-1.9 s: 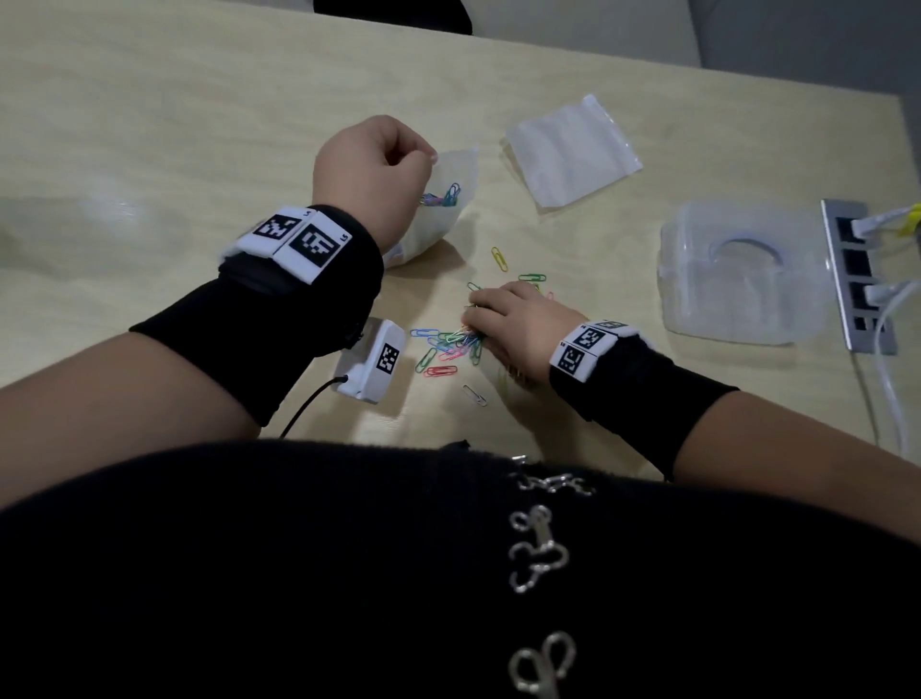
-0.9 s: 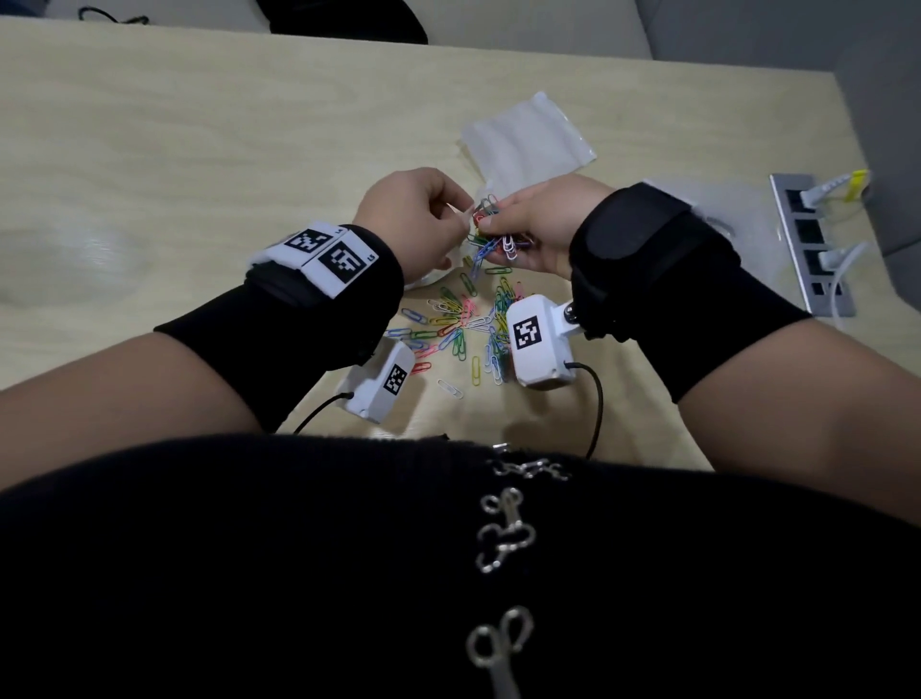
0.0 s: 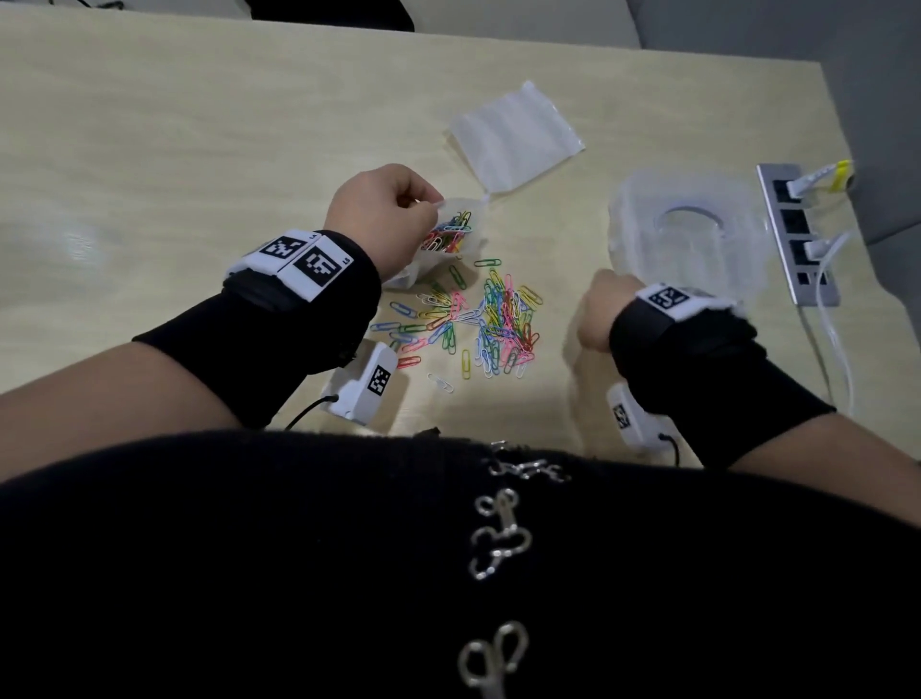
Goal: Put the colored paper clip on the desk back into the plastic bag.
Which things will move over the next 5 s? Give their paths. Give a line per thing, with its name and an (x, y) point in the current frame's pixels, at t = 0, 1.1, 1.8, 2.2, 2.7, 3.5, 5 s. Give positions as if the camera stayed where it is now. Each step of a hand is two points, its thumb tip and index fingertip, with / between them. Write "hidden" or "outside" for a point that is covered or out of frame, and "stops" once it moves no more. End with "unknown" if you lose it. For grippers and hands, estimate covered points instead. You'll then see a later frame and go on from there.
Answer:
translucent plastic zip bag: (443, 242) (446, 251) (443, 246) (445, 248) (440, 246) (382, 217) (326, 195)
bunch of colored paper clips: (478, 317) (470, 312) (459, 307) (454, 307) (443, 308) (452, 306) (449, 285)
left hand: (432, 208)/(446, 205) (431, 224)/(447, 217) (425, 214)/(439, 210) (434, 215)/(447, 213) (430, 222)/(449, 214) (347, 159)/(361, 168) (288, 156)/(303, 147)
right hand: (588, 328)/(600, 312) (488, 331)/(539, 285) (510, 284)/(504, 279) (469, 236)/(476, 225) (444, 218)/(435, 200) (495, 327)/(513, 310) (430, 359)/(421, 344)

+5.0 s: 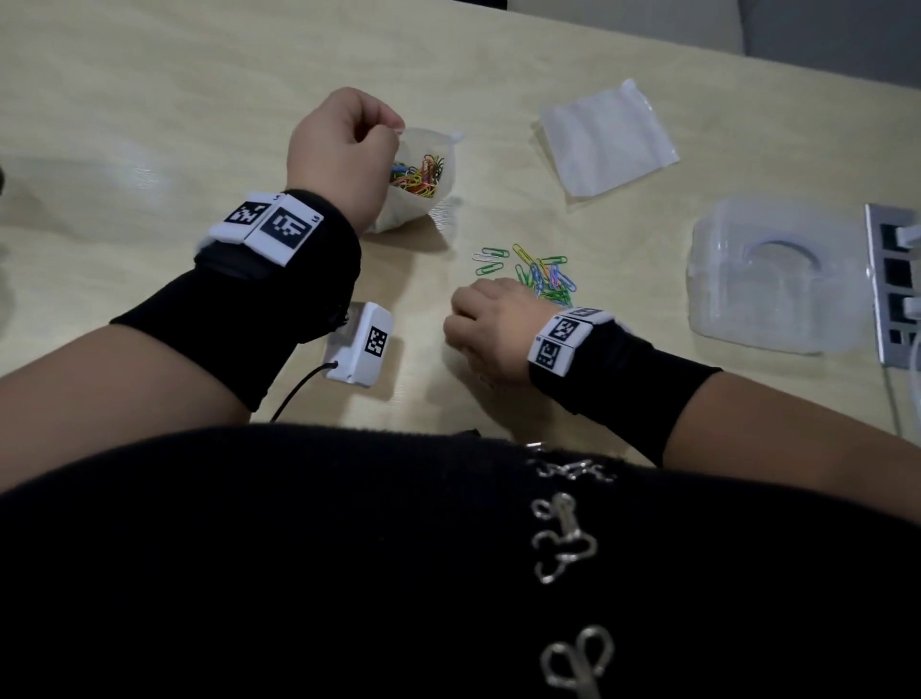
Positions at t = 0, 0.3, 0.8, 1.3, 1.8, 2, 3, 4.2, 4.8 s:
translucent plastic zip bag: (416, 182) (437, 195) (451, 204) (458, 202) (493, 227) (495, 231) (515, 243) (505, 234) (507, 234)
bunch of colored paper clips: (525, 293) (526, 297) (527, 280) (512, 319) (514, 303) (514, 303) (536, 308) (515, 299) (521, 292)
left hand: (385, 136)/(403, 130) (413, 149)/(430, 149) (430, 160)/(446, 158) (440, 162)/(458, 157) (475, 195)/(494, 191) (476, 199)/(494, 193) (521, 199)/(531, 193) (488, 190)/(510, 184) (492, 189)/(515, 184)
right hand: (485, 360)/(477, 343) (490, 397)/(495, 386) (506, 343)/(495, 333) (507, 304)/(487, 280) (498, 343)/(532, 255) (523, 310)/(537, 284) (547, 218)/(561, 214) (517, 304)/(567, 275) (557, 288)/(545, 287)

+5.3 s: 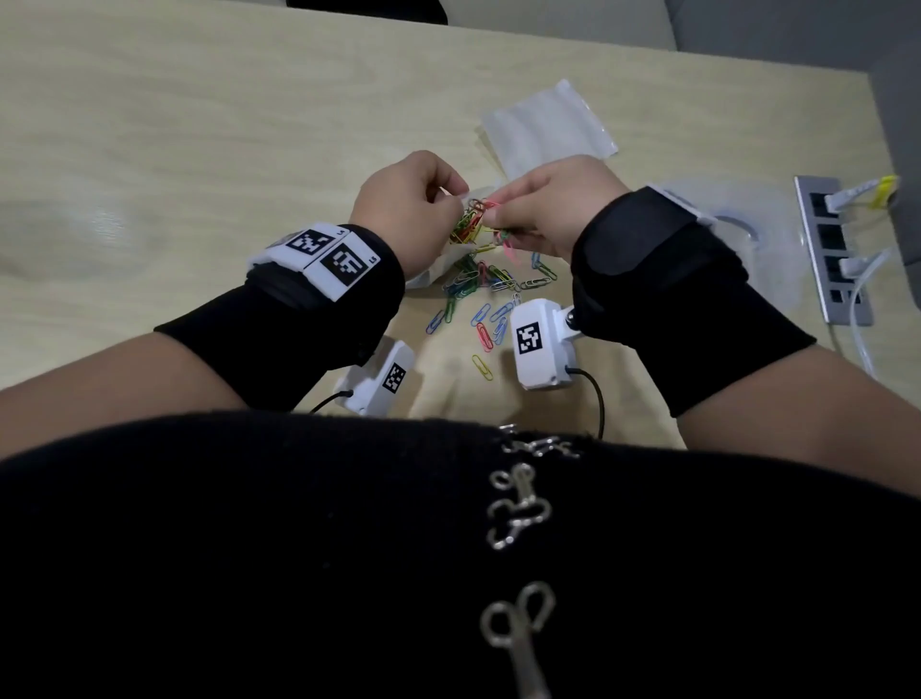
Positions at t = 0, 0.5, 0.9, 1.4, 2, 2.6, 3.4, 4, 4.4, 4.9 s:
translucent plastic zip bag: (460, 239) (455, 244) (451, 230) (423, 205) (435, 217) (452, 235) (438, 223) (409, 200) (401, 191) (419, 198)
bunch of colored paper clips: (485, 282) (471, 278) (483, 292) (457, 288) (489, 306) (482, 286) (498, 304) (502, 277) (464, 301) (472, 307)
left hand: (455, 197)/(467, 190) (444, 199)/(462, 191) (431, 190)/(448, 185) (401, 155)/(415, 149) (415, 172)/(431, 168) (441, 192)/(456, 182) (414, 175)/(429, 164) (381, 146)/(400, 140) (370, 136)/(388, 130) (394, 149)/(413, 144)
right hand: (488, 223)/(488, 214) (474, 195)/(467, 187) (533, 209)/(515, 203) (436, 291)/(441, 259) (495, 281)/(485, 281) (454, 200)/(473, 194) (522, 335)/(541, 334) (419, 327)/(390, 291) (459, 316)/(436, 293) (480, 316)/(463, 301)

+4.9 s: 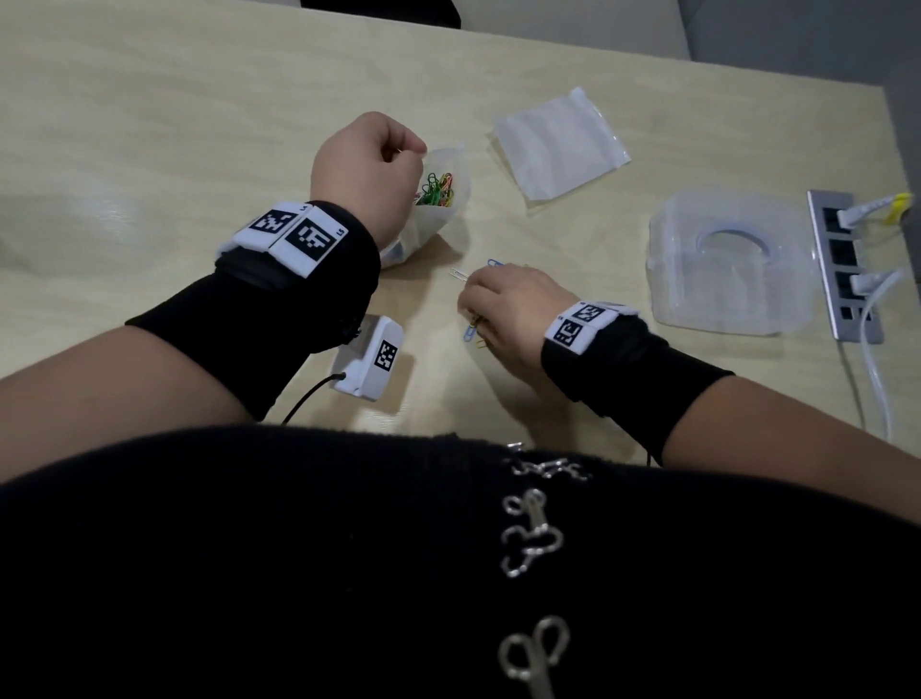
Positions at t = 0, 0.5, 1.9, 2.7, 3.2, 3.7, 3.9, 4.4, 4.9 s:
translucent plastic zip bag: (430, 206) (439, 216) (458, 243) (425, 214) (439, 224) (454, 239) (449, 242) (451, 231) (448, 230)
bunch of colored paper clips: (479, 314) (492, 304) (476, 222) (433, 196) (445, 209) (460, 225) (457, 225) (456, 218) (453, 217)
left hand: (407, 157)/(426, 153) (420, 174)/(438, 171) (455, 201)/(463, 185) (399, 160)/(413, 150) (420, 182)/(434, 168) (449, 201)/(454, 184) (443, 196)/(448, 183) (434, 196)/(446, 179) (430, 193)/(442, 177)
right hand: (487, 324)/(471, 309) (508, 307)/(531, 283) (471, 202)/(477, 221) (445, 325)/(451, 292) (504, 306)/(491, 303) (470, 207)/(479, 207) (468, 196)/(456, 193) (498, 368)/(539, 324) (456, 323)/(459, 293)

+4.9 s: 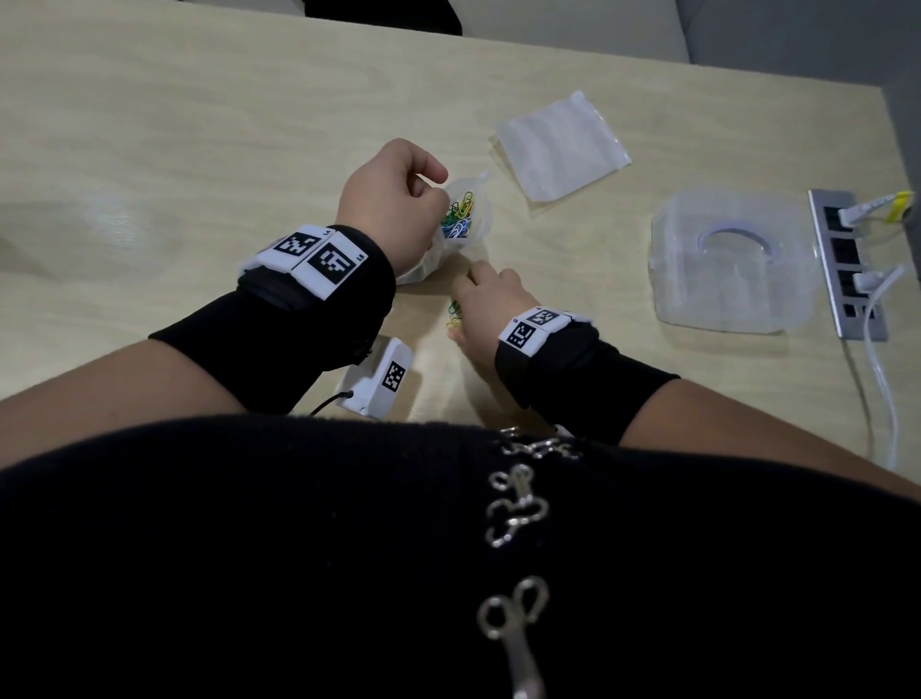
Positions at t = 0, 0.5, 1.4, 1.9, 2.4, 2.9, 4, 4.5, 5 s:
translucent plastic zip bag: (453, 231) (452, 228) (447, 232) (447, 230) (450, 233) (448, 234) (430, 233) (438, 239) (442, 261)
bunch of colored paper clips: (458, 218) (455, 217) (454, 219) (452, 220) (454, 223) (454, 221) (440, 222) (449, 224) (457, 248)
left hand: (435, 195)/(447, 179) (431, 194)/(444, 178) (432, 194)/(441, 177) (427, 193)/(437, 177) (431, 196)/(443, 181) (433, 198)/(443, 181) (409, 189)/(420, 173) (433, 190)/(445, 175) (447, 207)/(455, 185)
right hand: (461, 324)/(464, 294) (505, 288)/(495, 293) (502, 258)/(503, 253) (491, 314)/(471, 301) (497, 241)/(502, 252) (489, 180)/(474, 176) (474, 332)/(480, 325) (544, 236)/(547, 230) (458, 223)/(474, 236)

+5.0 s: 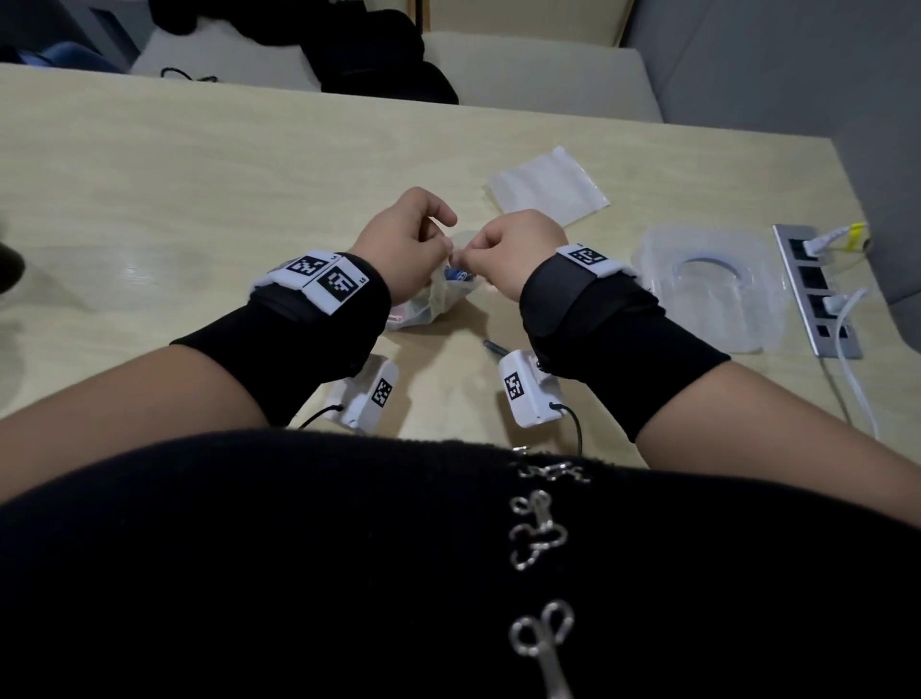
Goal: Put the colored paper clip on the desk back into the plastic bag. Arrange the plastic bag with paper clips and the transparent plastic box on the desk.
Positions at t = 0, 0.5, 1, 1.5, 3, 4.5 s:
translucent plastic zip bag: (439, 285) (396, 209) (436, 256) (460, 287) (564, 262) (567, 287)
bunch of colored paper clips: (452, 274) (399, 216) (440, 259) (464, 290) (561, 269) (564, 294)
left hand: (443, 239)/(449, 220) (374, 157)/(380, 129) (414, 196)/(424, 174) (458, 231)/(462, 210) (523, 206)/(516, 212) (542, 232)/(538, 238)
right hand: (452, 252)/(466, 263) (485, 344)/(494, 343) (501, 269)/(504, 272) (501, 228)/(500, 212) (642, 241)/(638, 242) (606, 281)/(611, 278)

